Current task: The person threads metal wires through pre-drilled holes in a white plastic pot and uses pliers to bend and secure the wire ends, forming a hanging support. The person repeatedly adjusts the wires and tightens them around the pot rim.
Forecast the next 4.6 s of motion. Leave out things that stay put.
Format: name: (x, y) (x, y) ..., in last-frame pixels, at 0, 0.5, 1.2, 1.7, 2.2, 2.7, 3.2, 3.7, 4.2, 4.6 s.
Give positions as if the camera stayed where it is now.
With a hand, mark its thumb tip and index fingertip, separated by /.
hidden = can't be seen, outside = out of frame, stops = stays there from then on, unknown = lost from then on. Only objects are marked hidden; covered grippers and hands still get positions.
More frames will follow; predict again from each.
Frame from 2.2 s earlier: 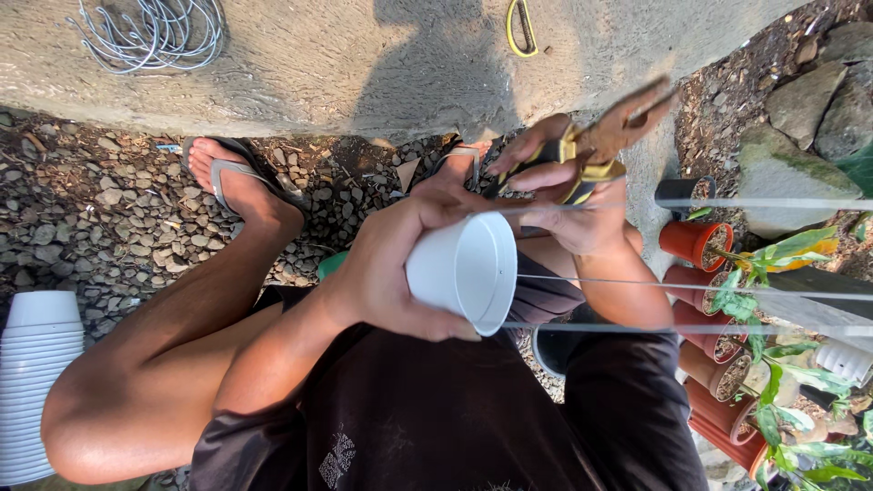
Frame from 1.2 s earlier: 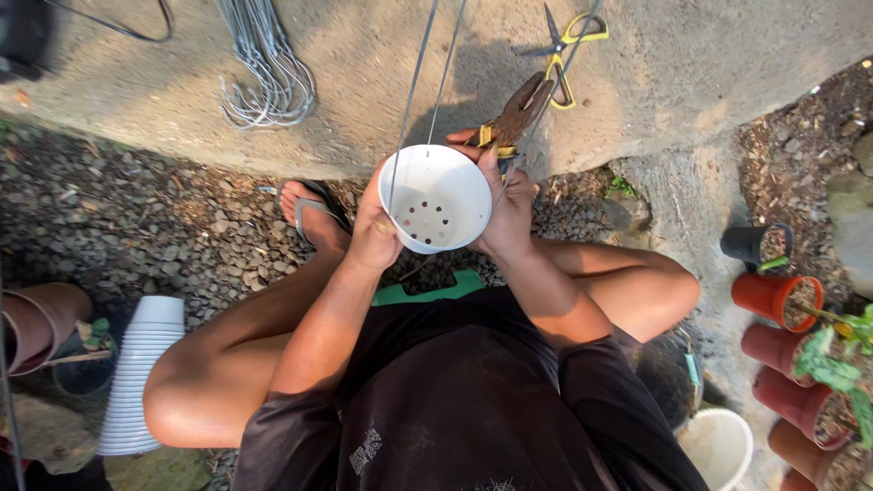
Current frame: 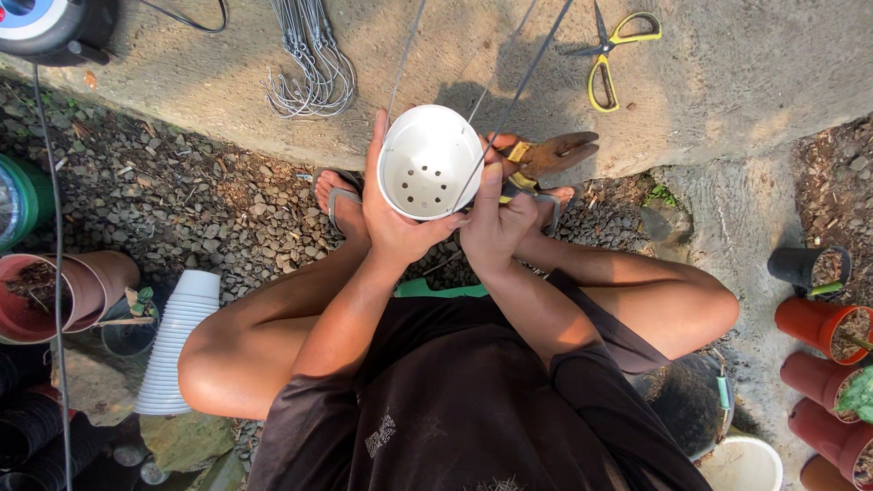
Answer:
white plastic pot: (430, 162) (408, 176) (423, 194) (435, 211) (462, 219) (470, 219) (476, 230) (490, 237) (487, 261) (494, 241)
rusty pliers with yellow-black handles: (535, 161) (555, 128) (580, 75) (554, 83) (502, 73) (504, 89) (535, 94) (538, 75) (601, 159) (582, 168)
three-strand metal wire hanger: (502, 61) (415, 57) (391, 56) (431, 53) (516, 37) (555, 49) (635, 84) (768, 204) (736, 252) (727, 201)
left hand: (464, 218)/(379, 116) (409, 230)/(372, 133) (402, 244)/(392, 146) (404, 262)/(426, 159) (421, 259)/(443, 180) (436, 257)/(455, 167) (439, 273)/(464, 182) (482, 303)/(464, 191) (518, 338)/(462, 194) (483, 307)/(474, 196)
right hand: (494, 171)/(479, 155) (509, 125)/(505, 118) (529, 64)/(525, 51) (508, 98)/(510, 80) (477, 153)/(471, 143) (467, 157)/(475, 159) (503, 149)/(503, 146) (510, 59)/(506, 48) (589, 138)/(601, 128) (613, 164)/(611, 146)

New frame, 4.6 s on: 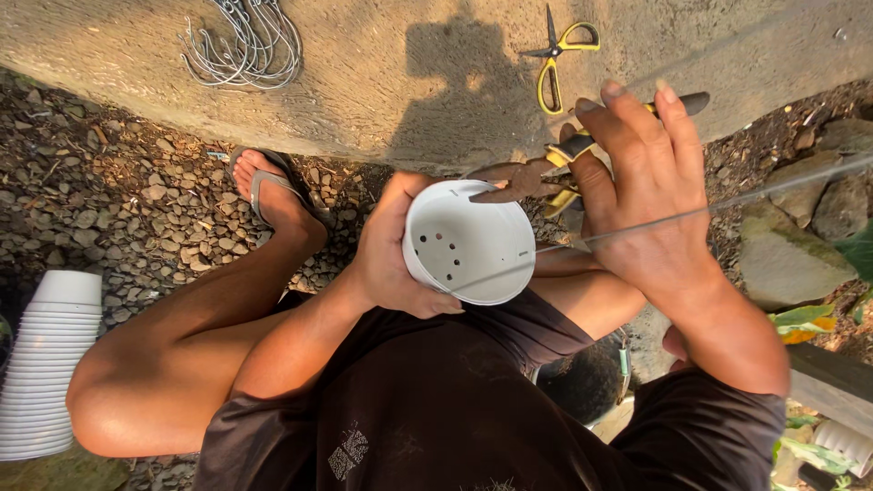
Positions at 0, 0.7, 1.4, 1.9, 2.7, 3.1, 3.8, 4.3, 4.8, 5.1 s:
white plastic pot: (468, 243) (451, 249) (456, 254) (462, 261) (471, 265) (472, 269) (472, 274) (472, 275) (479, 279) (489, 291)
rusty pliers with yellow-black handles: (552, 175) (531, 184) (534, 191) (539, 197) (541, 199) (543, 205) (542, 207) (541, 207) (545, 206) (554, 213)
three-strand metal wire hanger: (682, 215) (646, 140) (613, 130) (652, 142) (673, 177) (672, 197) (671, 239) (675, 260) (696, 276) (709, 295)
left hand: (458, 310)/(445, 195) (421, 303)/(435, 192) (422, 307)/(440, 202) (425, 313)/(445, 219) (437, 317)/(456, 218) (444, 319)/(461, 223) (438, 326)/(461, 229) (438, 330)/(458, 230) (453, 345)/(459, 245) (476, 365)/(470, 252)
right hand: (580, 172)/(581, 156) (571, 205)/(575, 153) (564, 216)/(579, 152) (584, 211)/(584, 160) (576, 210)/(579, 159) (553, 240)/(575, 174) (587, 225)/(591, 186) (583, 207)/(589, 178) (585, 199)/(583, 165) (584, 195)/(580, 162)

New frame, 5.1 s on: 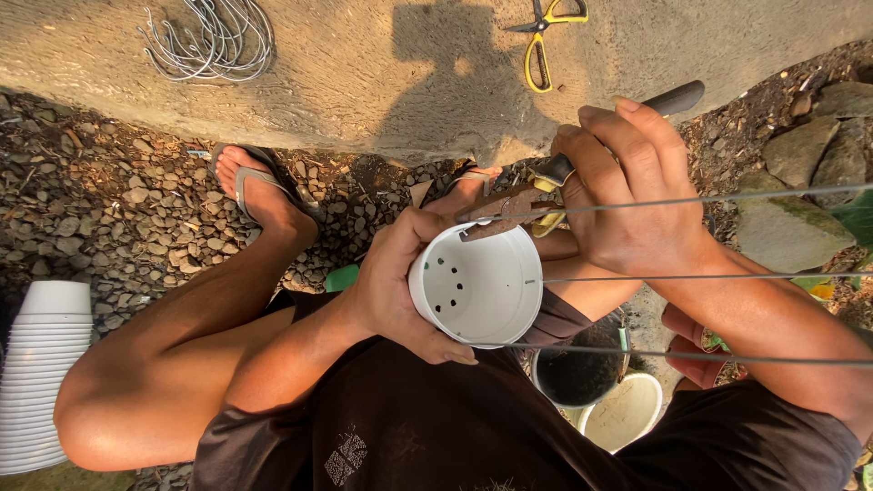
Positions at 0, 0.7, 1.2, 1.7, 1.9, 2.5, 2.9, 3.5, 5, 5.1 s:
white plastic pot: (476, 282) (485, 280) (485, 277) (484, 277) (485, 281) (485, 289) (485, 280) (485, 286) (492, 300) (491, 302)
rusty pliers with yellow-black handles: (542, 198) (541, 189) (541, 190) (538, 191) (537, 193) (547, 205) (544, 200) (541, 208) (559, 212) (558, 215)
three-strand metal wire hanger: (703, 277) (713, 253) (716, 250) (714, 249) (715, 254) (683, 268) (672, 245) (676, 256) (684, 299) (684, 306)
left hand: (466, 358)/(455, 243) (497, 354)/(466, 232) (500, 350)/(467, 232) (502, 349)/(470, 228) (501, 354)/(468, 229) (504, 368)/(468, 237) (500, 357)/(461, 235) (495, 361)/(458, 247) (502, 385)/(487, 256) (503, 391)/(487, 258)
right hand: (572, 177)/(566, 143) (563, 166)/(553, 139) (559, 175)/(546, 139) (551, 180)/(541, 148) (550, 174)/(548, 150) (563, 169)/(571, 146) (573, 163)/(575, 135) (568, 179)/(557, 151) (570, 166)/(584, 143) (575, 172)/(585, 146)

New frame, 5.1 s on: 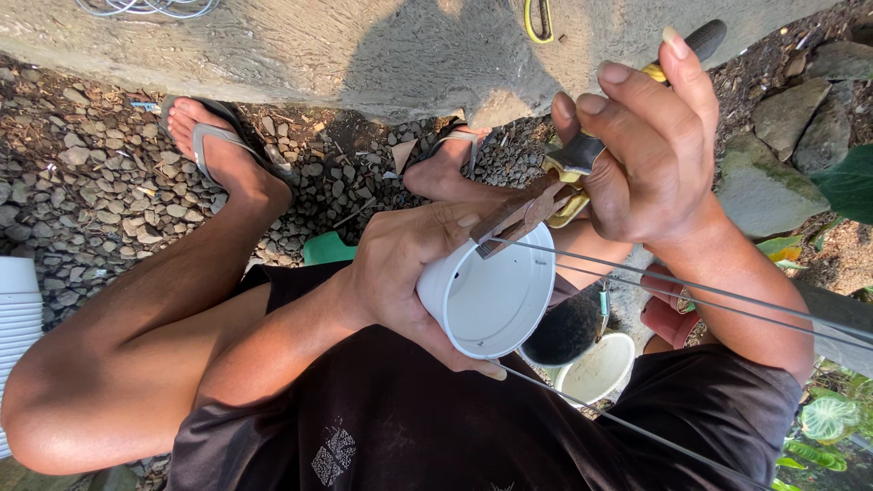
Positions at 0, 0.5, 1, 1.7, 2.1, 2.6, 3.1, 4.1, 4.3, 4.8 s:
rusty pliers with yellow-black handles: (559, 187) (562, 194) (565, 189) (564, 189) (571, 190) (571, 190) (580, 190) (592, 198) (585, 189) (570, 181)
three-strand metal wire hanger: (703, 300) (696, 302) (707, 295) (699, 281) (705, 287) (711, 284) (733, 290) (754, 290) (754, 281) (748, 270)
left hand: (497, 382)/(484, 241) (498, 367)/(472, 225) (507, 352)/(500, 217) (507, 364)/(496, 215) (494, 373)/(476, 239) (499, 368)/(483, 232) (506, 378)/(481, 229) (519, 372)/(499, 223) (515, 369)/(489, 220) (509, 368)/(485, 202)
right hand: (581, 138)/(596, 108) (597, 159)/(601, 117) (569, 119)/(585, 126) (586, 153)/(604, 104) (607, 147)/(613, 108) (606, 161)/(604, 118) (609, 166)/(611, 140) (614, 146)/(627, 138) (607, 147)/(628, 126) (599, 150)/(620, 106)

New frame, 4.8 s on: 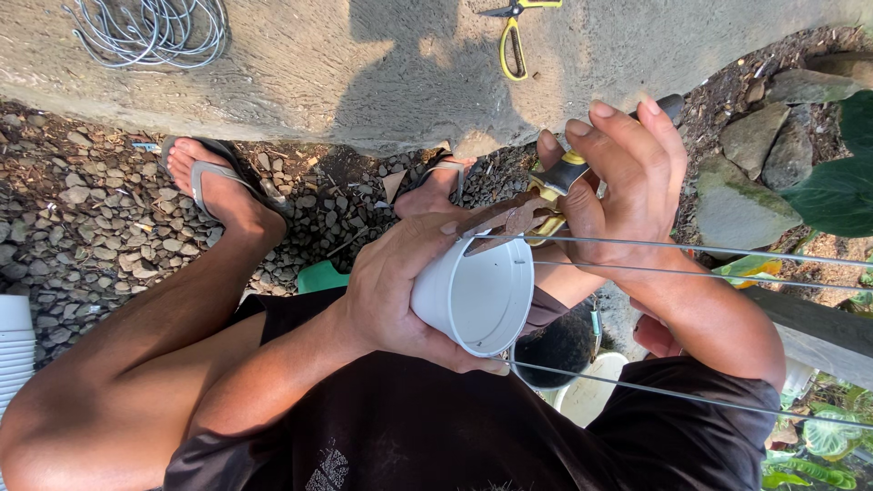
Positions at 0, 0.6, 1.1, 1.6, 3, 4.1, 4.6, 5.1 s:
white plastic pot: (475, 291) (470, 299) (474, 305) (478, 314) (473, 316) (470, 323) (467, 301) (476, 317)
rusty pliers with yellow-black handles: (543, 203) (539, 213) (546, 219) (551, 229) (546, 237) (541, 248) (537, 217) (543, 235)
three-strand metal wire hanger: (696, 274) (693, 290) (692, 289) (698, 309) (687, 319) (684, 338) (686, 321) (690, 328)
left hand: (494, 378)/(463, 223) (497, 382)/(461, 246) (495, 393)/(463, 255) (497, 401)/(467, 261) (492, 399)/(466, 265) (488, 395)/(455, 281) (483, 377)/(457, 250) (496, 393)/(460, 276)
right hand: (567, 175)/(581, 137) (553, 173)/(572, 148) (569, 184)/(580, 152) (561, 182)/(564, 176) (558, 201)/(569, 194) (562, 238)/(560, 211) (563, 206)/(561, 187) (534, 196)/(546, 184)

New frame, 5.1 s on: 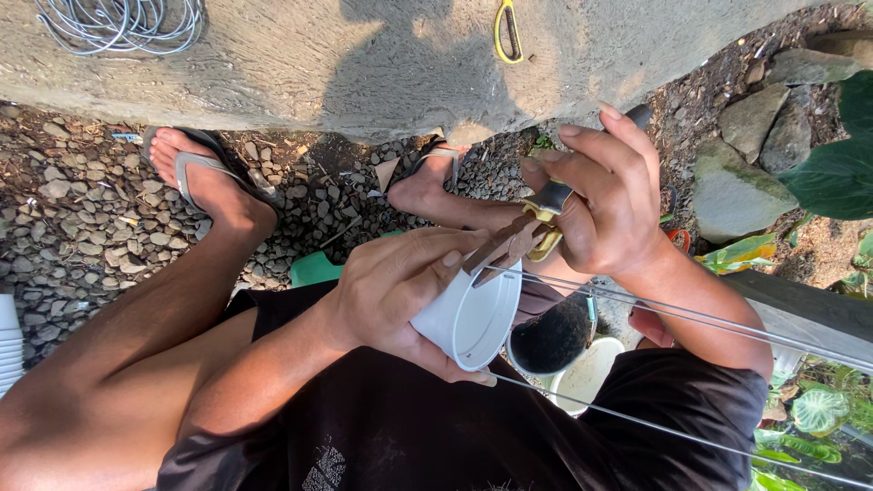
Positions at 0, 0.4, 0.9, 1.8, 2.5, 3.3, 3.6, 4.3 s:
three-strand metal wire hanger: (689, 319) (684, 329) (684, 327) (685, 332) (686, 338) (686, 348) stops
left hand: (492, 386)/(453, 269) (493, 389)/(454, 272) (494, 396)/(457, 275) (492, 399)/(460, 275) (489, 401)/(463, 269) (483, 406)/(462, 273) (487, 400)/(463, 274) (486, 392)/(459, 284)
right hand: (529, 183)/(541, 171) (537, 180)/(551, 177) (539, 172)/(557, 171) (561, 195)/(580, 199) (562, 180)/(577, 185) (551, 189)/(564, 190) (557, 202)/(564, 186) (562, 225)/(560, 196)

